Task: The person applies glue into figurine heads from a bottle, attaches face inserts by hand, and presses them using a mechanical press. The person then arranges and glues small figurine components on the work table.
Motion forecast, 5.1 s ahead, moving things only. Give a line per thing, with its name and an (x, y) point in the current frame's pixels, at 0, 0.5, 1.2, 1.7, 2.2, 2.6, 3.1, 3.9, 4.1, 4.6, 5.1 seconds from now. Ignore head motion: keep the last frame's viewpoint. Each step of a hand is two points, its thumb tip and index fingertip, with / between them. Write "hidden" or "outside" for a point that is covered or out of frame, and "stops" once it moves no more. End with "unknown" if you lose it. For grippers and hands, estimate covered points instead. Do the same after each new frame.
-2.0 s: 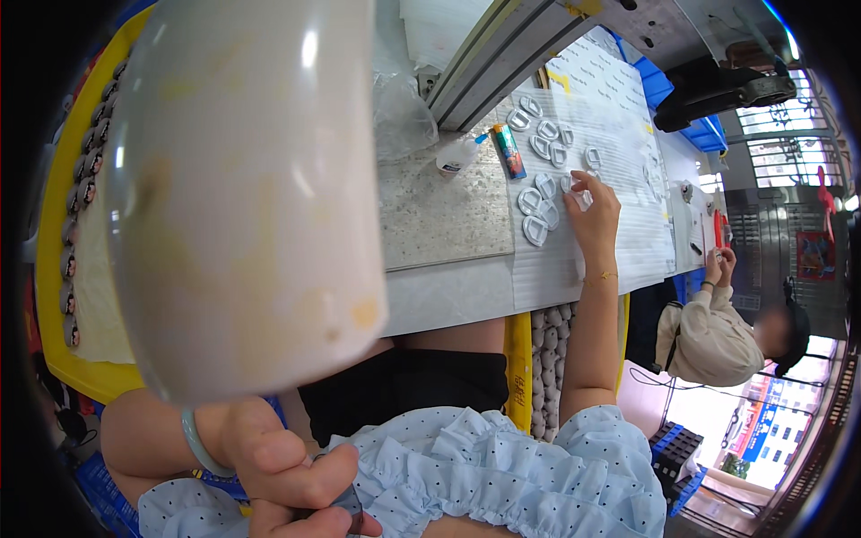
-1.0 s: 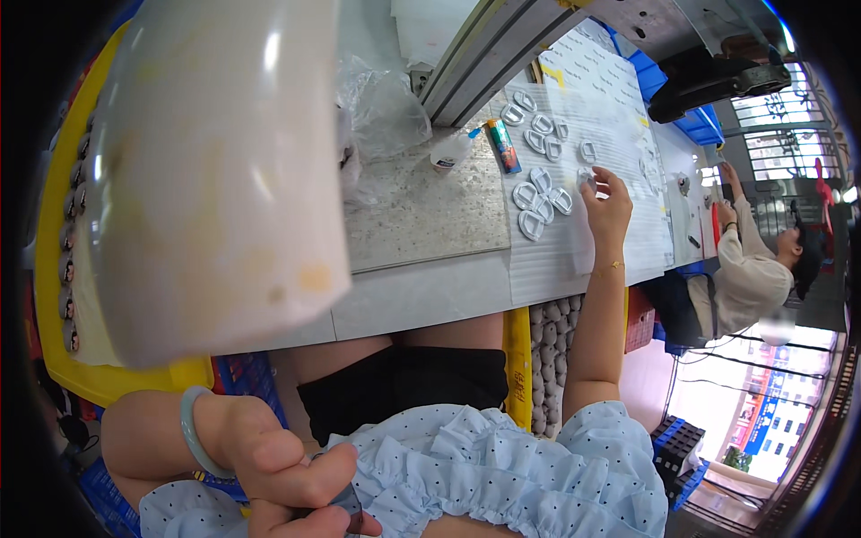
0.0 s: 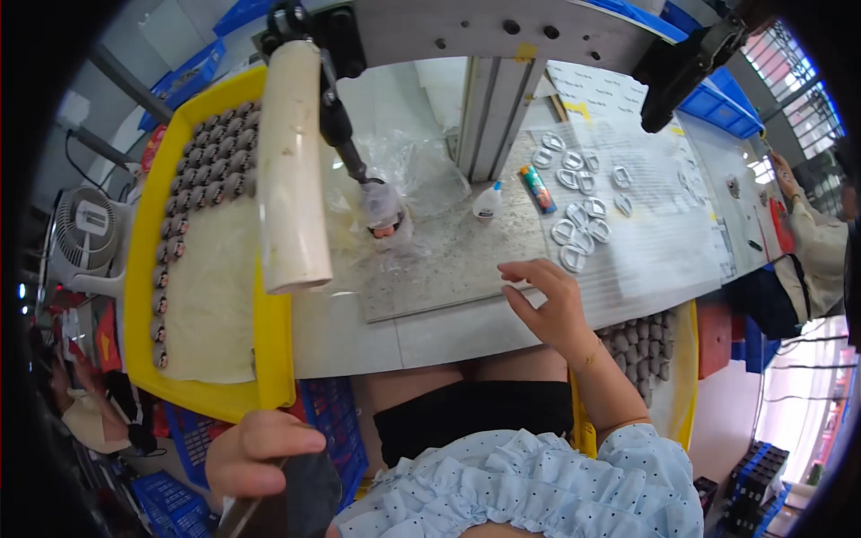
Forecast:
colorful lighter: (537, 190) (537, 190) (537, 187) (558, 177) (529, 184) (536, 177) (549, 179) (542, 188) stops
dark smartphone: (289, 500) (299, 523) (316, 467) (340, 450) (340, 452) (340, 451) (343, 451) (327, 436) stops
left hand: (343, 503)/(274, 492) outside/(296, 530) (364, 518)/(308, 500) (368, 517)/(318, 482) (381, 516)/(319, 484) (380, 522)/(312, 489) (383, 515)/(316, 479) (347, 498)/(308, 460) (340, 490)/(311, 463) (380, 492)/(341, 499) (378, 496)/(346, 513)
right hand: (509, 289)/(503, 268) (453, 325)/(438, 311) (535, 220)/(535, 206) (549, 188)/(554, 179) (530, 168)/(542, 200) (539, 159)/(544, 187) (541, 180)/(554, 179) (497, 257)/(510, 261) stops

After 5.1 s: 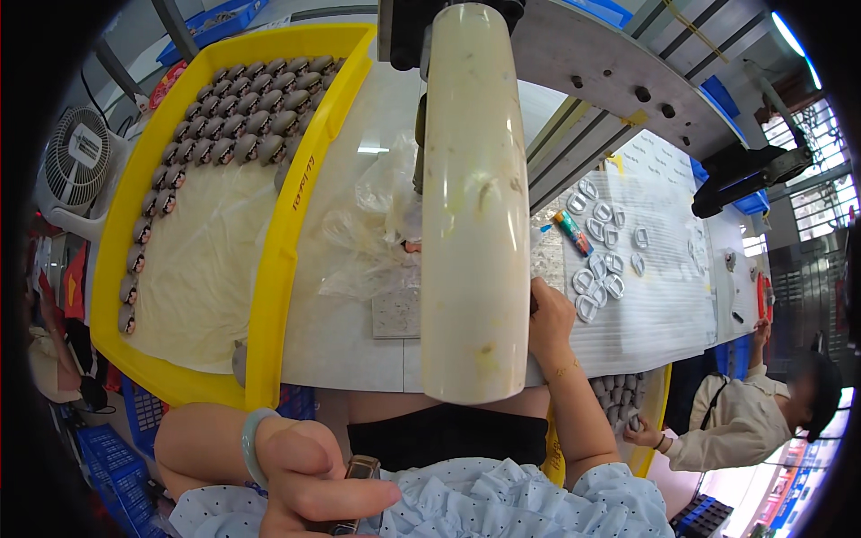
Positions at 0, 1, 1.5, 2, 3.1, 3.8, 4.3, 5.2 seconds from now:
dark smartphone: (355, 494) (358, 496) (350, 497) (345, 493) (343, 491) (337, 493) (339, 494) (343, 519)
left hand: outside outside outside (395, 534)/outside (388, 537)/outside (375, 529)/outside (404, 521)/(368, 534) outside

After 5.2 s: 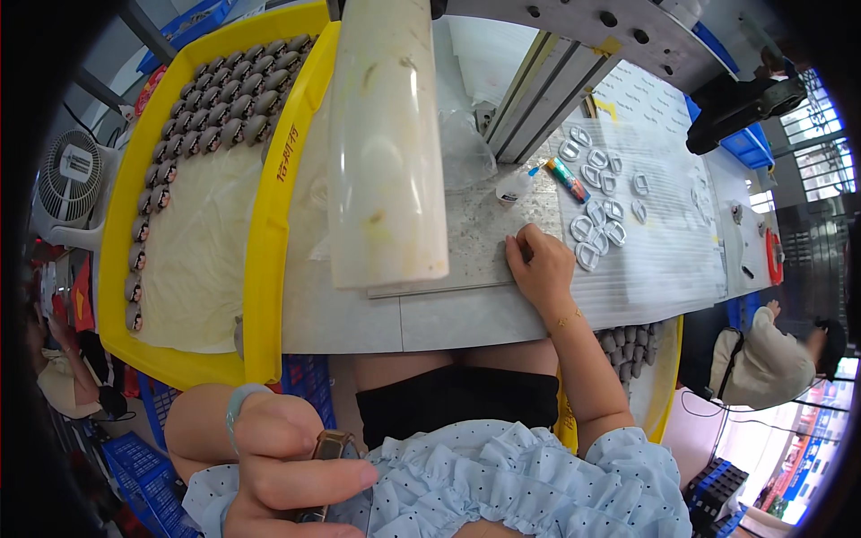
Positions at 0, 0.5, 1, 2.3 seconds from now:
dark smartphone: (331, 479) (325, 503) (325, 486) (336, 481)
left hand: (386, 523)/(353, 523) outside outside (348, 533)/outside

